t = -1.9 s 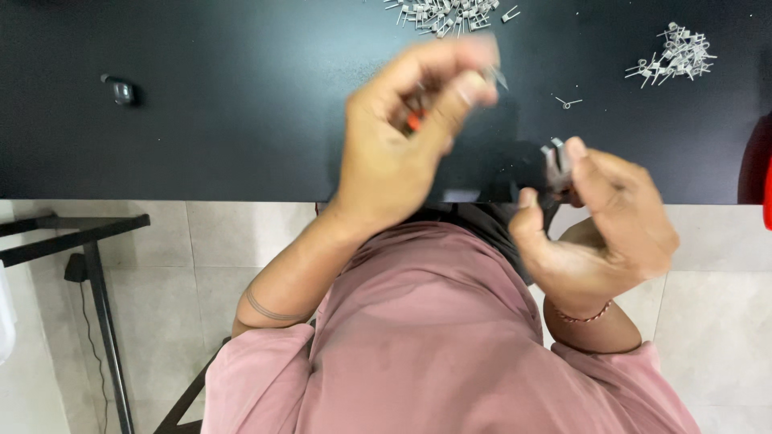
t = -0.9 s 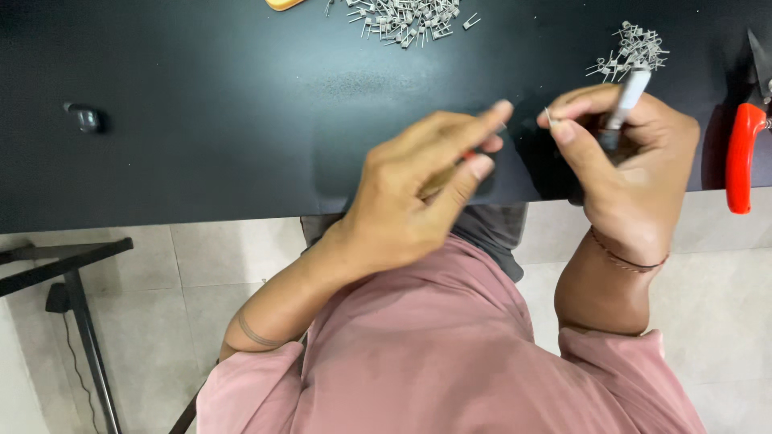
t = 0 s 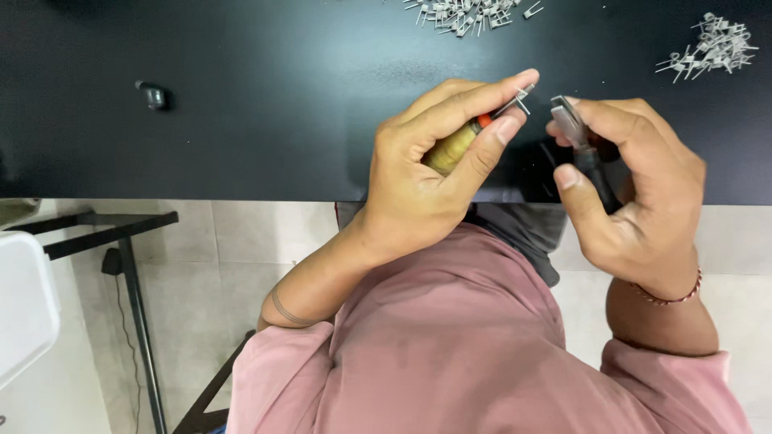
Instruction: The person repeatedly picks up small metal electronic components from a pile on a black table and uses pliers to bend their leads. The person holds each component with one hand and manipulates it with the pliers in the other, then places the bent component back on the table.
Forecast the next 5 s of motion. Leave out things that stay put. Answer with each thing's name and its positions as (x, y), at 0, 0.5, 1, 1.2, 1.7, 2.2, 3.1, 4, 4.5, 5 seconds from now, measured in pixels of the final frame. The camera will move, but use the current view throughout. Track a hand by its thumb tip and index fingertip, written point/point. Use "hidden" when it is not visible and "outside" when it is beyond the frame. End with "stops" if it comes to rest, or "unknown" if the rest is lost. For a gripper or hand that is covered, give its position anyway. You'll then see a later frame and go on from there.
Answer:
black-handled flat-nose pliers: (581, 147) (576, 147) (572, 142) (571, 143) (576, 149) (579, 153) (585, 151) (570, 155) (602, 197) (600, 197)
yellow-handled rod tool with orange collar: (462, 140) (467, 145) (482, 122) (488, 113) hidden hidden hidden (475, 145) hidden hidden
small wire coil with two leads: (520, 96) (530, 106) (525, 87) (523, 81) (526, 103) (529, 110) (542, 117) (527, 122) (548, 167) (547, 176)
left hand: (509, 123)/(523, 79) (514, 127)/(533, 90) (512, 95)/(525, 72) (504, 93)/(515, 79) (506, 120)/(525, 105) (506, 130)/(526, 103) (519, 137)/(534, 110) (520, 121)/(532, 109) (520, 170)/(541, 148) (536, 176)/(543, 165)
right hand: (559, 161)/(568, 114) (545, 148)/(564, 117) (553, 146)/(560, 113) (553, 147)/(558, 114) (555, 150)/(561, 123) (554, 154)/(560, 124) (561, 152)/(566, 124) (547, 160)/(554, 131) (581, 199)/(607, 161) (573, 192)/(603, 157)

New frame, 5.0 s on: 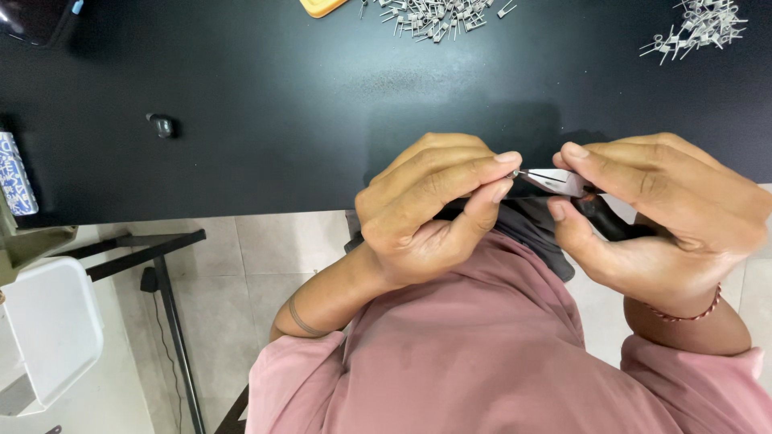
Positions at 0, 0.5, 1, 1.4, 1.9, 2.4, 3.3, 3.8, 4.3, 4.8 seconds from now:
black-handled flat-nose pliers: (579, 188) (578, 189) (574, 171) (560, 173) (577, 125) (573, 129) (533, 180) (528, 186) (535, 183) (568, 175)
yellow-handled rod tool with orange collar: hidden hidden (433, 166) (443, 163) (445, 171) (426, 171) (412, 159) (416, 158) (420, 156) (398, 130)
small wire coil with two leads: (516, 172) (513, 185) (490, 143) (501, 158) (510, 144) (520, 162) (492, 155) (493, 150) (498, 150) (468, 74)
left hand: (501, 173)/(504, 163) (496, 190)/(502, 181) (478, 146)/(482, 137) (489, 157)/(499, 147) (496, 147)/(506, 135) (508, 163)/(520, 153) (480, 153)/(486, 147) (483, 149)/(483, 139) (487, 147)/(493, 141) (456, 85)/(464, 58)
right hand: (555, 185)/(576, 148) (552, 183)/(563, 153) (550, 171)/(563, 141) (538, 173)/(547, 145) (530, 151)/(548, 125) (524, 167)/(542, 138) (533, 166)/(536, 151) (524, 175)/(532, 157) (525, 177)/(543, 154) (547, 177)/(579, 144)

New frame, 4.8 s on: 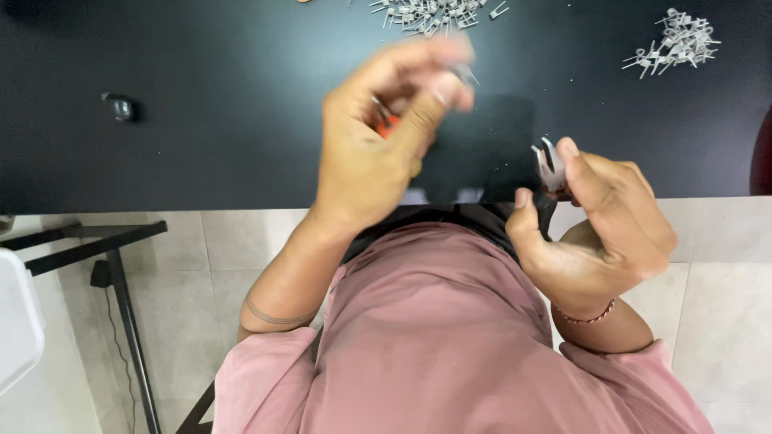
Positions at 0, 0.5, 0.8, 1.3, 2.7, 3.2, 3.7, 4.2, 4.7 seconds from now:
black-handled flat-nose pliers: (554, 181) (703, 82) (684, 60) (704, 68) (535, 140) (538, 143) (539, 136) (543, 137) (553, 141)
yellow-handled rod tool with orange collar: (388, 127) (416, 122) (410, 118) (420, 128) (426, 143) (432, 141) (432, 149) (461, 109) (460, 123)
small wire coil with two leads: hidden hidden hidden (647, 51) (485, 101) (496, 100) (495, 80) (493, 78) (500, 95)
small wire coil with two leads: hidden hidden (639, 49) (611, 61) stops
small wire coil with two leads: hidden hidden (642, 45) (620, 54) stops
left hand: (451, 82)/(460, 55) (430, 94)/(426, 45) (436, 109)/(433, 55) (445, 126)/(453, 60) (475, 127)/(485, 93) (477, 124)/(492, 96) (480, 103)/(491, 73) (472, 92)/(487, 67) (495, 120)/(495, 86)
right hand: (532, 182)/(568, 150) (685, 102)/(687, 82) (656, 55)/(666, 73) (663, 52)/(654, 63) (510, 151)/(529, 103) (515, 159)/(530, 109) (516, 149)/(527, 107) (523, 148)/(533, 110) (529, 151)/(538, 113)

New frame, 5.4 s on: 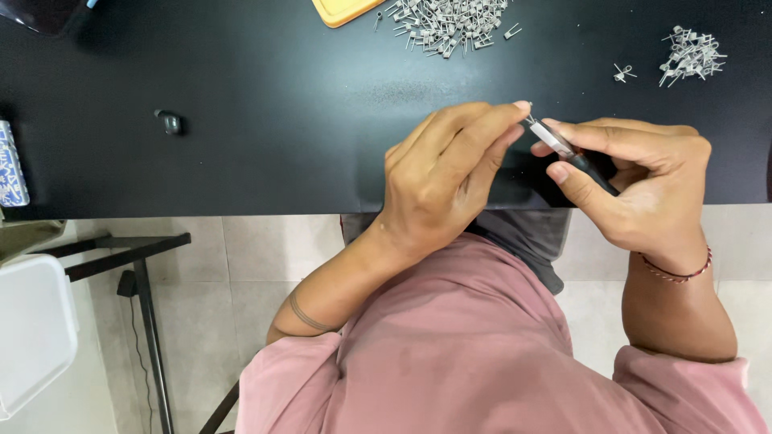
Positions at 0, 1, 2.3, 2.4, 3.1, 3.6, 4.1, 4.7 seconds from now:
black-handled flat-nose pliers: (568, 152) (561, 164) (572, 207) (574, 209) (603, 221) (594, 218) (593, 211) (576, 189)
yellow-handled rod tool with orange collar: hidden (458, 163) hidden hidden hidden (494, 203) (475, 186) (455, 168)
small wire coil with two leads: (528, 117) (520, 135) (528, 186) (528, 188) (534, 194) (531, 204) (524, 207) (510, 166)
left hand: (508, 125)/(520, 108) (511, 139)/(528, 130) (519, 183)/(525, 173) (517, 185)/(523, 175) (517, 197)/(525, 184) (531, 207)/(507, 184) (518, 209)/(522, 201) (499, 163)/(504, 158)
right hand: (545, 160)/(551, 130) (541, 169)/(541, 141) (560, 193)/(571, 180) (559, 196)/(569, 177) (578, 215)/(602, 183) (572, 215)/(592, 179) (572, 215)/(566, 177) (551, 182)/(563, 160)

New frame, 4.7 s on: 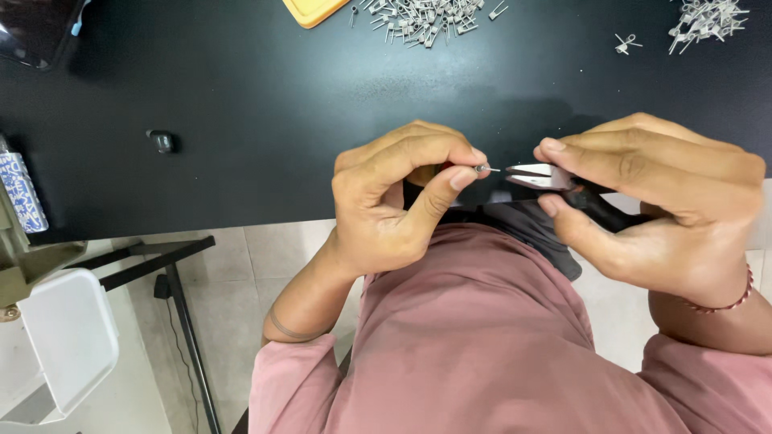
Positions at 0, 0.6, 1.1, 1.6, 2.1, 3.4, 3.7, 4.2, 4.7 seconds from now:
black-handled flat-nose pliers: (564, 182) (558, 156) (549, 120) (555, 182) (520, 184) (528, 188) (530, 189) (533, 191) (533, 195)
yellow-handled rod tool with orange collar: (425, 174) (421, 173) (419, 173) (395, 179) (396, 180) (405, 179) (406, 179) (413, 178) (414, 176)
small wire coil with two leads: (482, 168) (488, 142) (499, 143) (472, 167) (476, 166) (481, 162) (480, 160) (490, 165) (489, 166)
left hand: (470, 166)/(476, 159) (471, 145)/(483, 139) (474, 150)/(481, 122) (461, 162)/(469, 155) (466, 160)/(470, 157) (468, 158)/(468, 155) (468, 158)/(469, 151) (478, 164)/(479, 157) (475, 162)/(479, 155)
right hand: (539, 175)/(548, 152) (535, 170)/(532, 128) (498, 146)/(518, 129) (533, 204)/(542, 163) (513, 165)/(521, 154) (532, 168)/(528, 158) (527, 172)/(529, 156) (534, 170)/(533, 159) (535, 175)/(533, 161)

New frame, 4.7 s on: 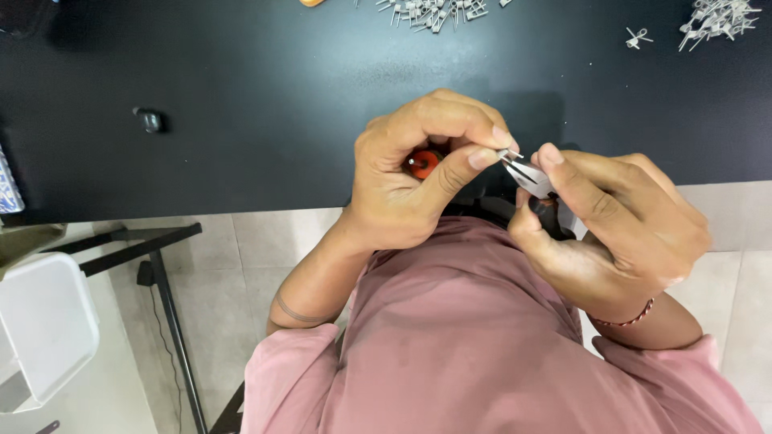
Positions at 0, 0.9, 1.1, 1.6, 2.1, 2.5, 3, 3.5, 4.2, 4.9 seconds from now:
black-handled flat-nose pliers: (542, 188) (548, 186) (551, 187) (546, 181) (563, 181) (586, 164) (705, 49) (683, 43) (666, 138) (597, 124)
yellow-handled rod tool with orange collar: (423, 163) (418, 164) (413, 161) (418, 162) (412, 158) (395, 117) (404, 102) (439, 140) (502, 163) (469, 148)
small wire coil with two leads: (504, 154) (506, 160) (499, 150) (507, 155) (500, 149) (470, 64) hidden hidden hidden hidden
small wire coil with two leads: (633, 42) (633, 42) (633, 42) (633, 42) (633, 42) (633, 42) (633, 42) (642, 30) (588, 107) (535, 105)
left hand: (490, 150)/(494, 143) (493, 150)/(503, 147) (485, 144)/(498, 138) (491, 147)/(501, 144) (485, 142)/(499, 136) (454, 73)/(465, 63) (410, 87)/(408, 44) (472, 134)/(490, 74) (550, 157)/(566, 100) (517, 132)/(532, 91)
right hand: (542, 168)/(545, 152) (549, 177)/(555, 154) (542, 181)/(556, 157) (543, 174)/(550, 151) (548, 172)/(566, 149) (565, 165)/(594, 132) (685, 66)/(667, 53) (652, 37)/(650, 49) (591, 117)/(606, 126) (541, 152)/(557, 108)

